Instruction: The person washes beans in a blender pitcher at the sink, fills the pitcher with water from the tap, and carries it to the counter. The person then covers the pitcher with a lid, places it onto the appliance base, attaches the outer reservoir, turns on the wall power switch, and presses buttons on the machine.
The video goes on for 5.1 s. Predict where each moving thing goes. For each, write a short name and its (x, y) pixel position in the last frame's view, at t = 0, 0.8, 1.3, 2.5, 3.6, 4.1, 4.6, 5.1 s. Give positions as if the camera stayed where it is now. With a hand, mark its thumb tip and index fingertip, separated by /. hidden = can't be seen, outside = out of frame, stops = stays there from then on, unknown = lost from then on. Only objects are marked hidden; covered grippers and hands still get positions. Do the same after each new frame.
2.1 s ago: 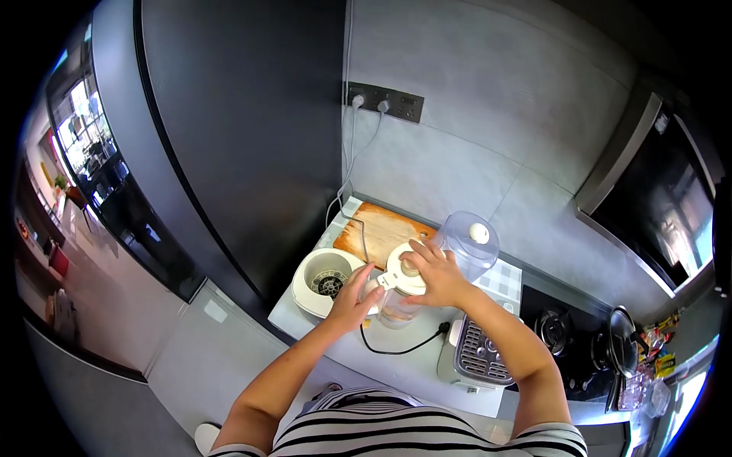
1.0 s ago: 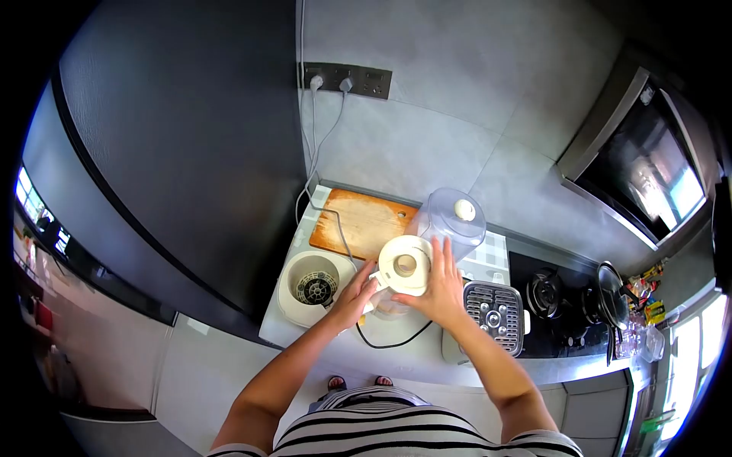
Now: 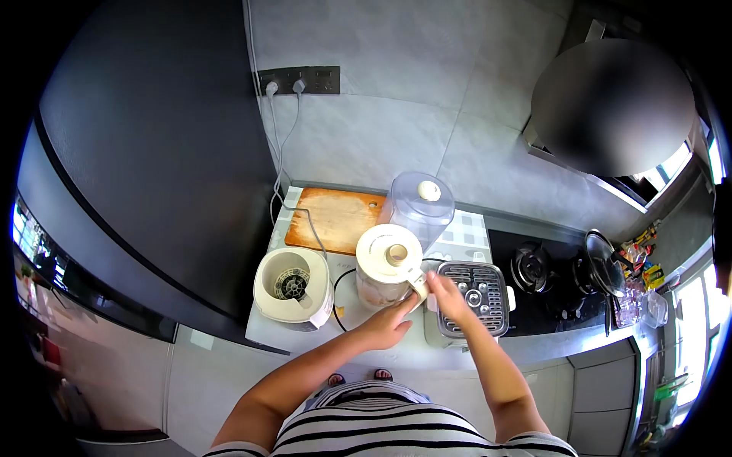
clear blender pitcher with cream lid: (387, 266) (386, 267) (378, 270) (265, 245) (272, 258) stops
left hand: (411, 319)/(418, 293) (358, 242)/(367, 234) (351, 248)/(356, 233) (234, 219)/(245, 202) (308, 296)/(310, 260) (401, 248)/(386, 226) (381, 223)/(359, 215) (385, 215)/(363, 210)
right hand: (426, 274)/(420, 287) (407, 293)/(404, 289) (401, 296)/(398, 288) (269, 270)/(277, 264) (332, 287)/(332, 267) (427, 204)/(440, 180) (439, 207)/(441, 181) (471, 219)/(463, 181)

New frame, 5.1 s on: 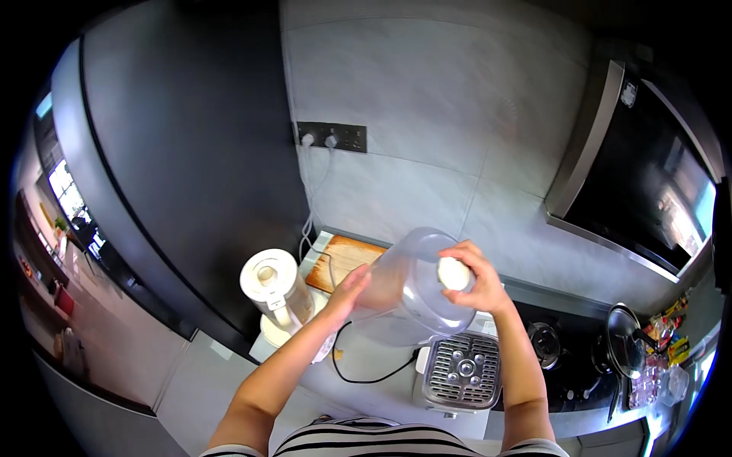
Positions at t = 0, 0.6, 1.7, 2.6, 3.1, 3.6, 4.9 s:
transparent outer cover with white knob: (414, 287) (287, 264) (284, 299) stops
left hand: (372, 276)/(363, 267) (233, 290)/(231, 268) (221, 284)/(238, 270) (232, 280)/(240, 260) (226, 293)/(238, 274) (244, 309)/(245, 285) (231, 286)/(242, 268)
right hand: (448, 293)/(444, 255) (278, 264)/(276, 213) (282, 272)/(302, 244) (294, 276)/(306, 253) (300, 285)/(316, 271) (310, 297)/(320, 288) (306, 294)/(319, 279)

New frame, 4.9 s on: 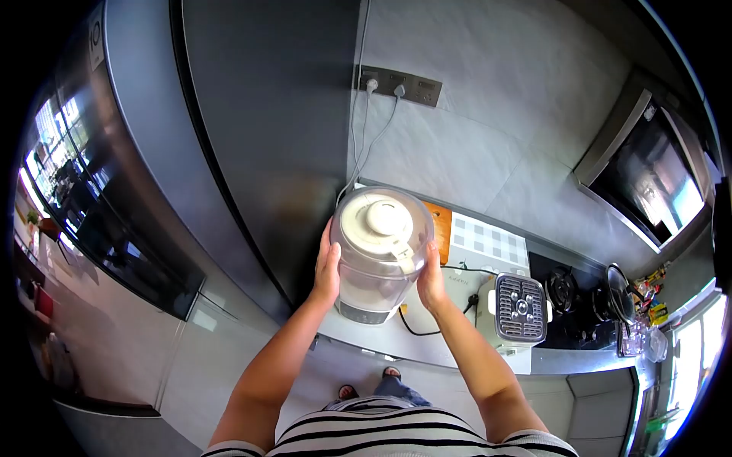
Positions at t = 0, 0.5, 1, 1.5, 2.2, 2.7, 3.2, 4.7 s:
left hand: (335, 241)/(334, 219) (333, 245)/(332, 222) (387, 165)/(387, 144) (396, 124)/(395, 101) (430, 148)/(432, 146) (438, 328)/(456, 312) (345, 357)/(351, 335) (358, 357)/(363, 335)
right hand: (431, 241)/(424, 227) (426, 235)/(426, 216) (428, 190)/(437, 163) (406, 123)/(409, 90) (427, 155)/(426, 146) (437, 303)/(450, 281) (365, 333)/(403, 309) (384, 324)/(410, 303)

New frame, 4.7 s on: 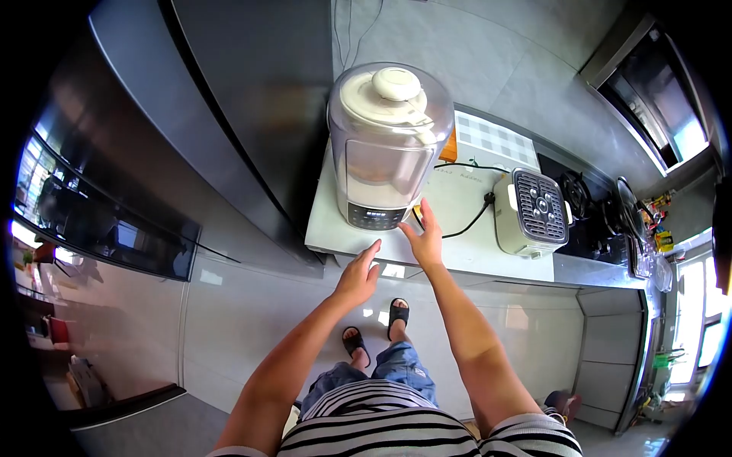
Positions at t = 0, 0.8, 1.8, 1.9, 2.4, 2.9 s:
right hand: (400, 226)/(426, 199) (394, 222)/(419, 197) (394, 223)/(419, 199) (391, 226)/(418, 198) (374, 225)/(419, 199) (392, 240)/(435, 215)

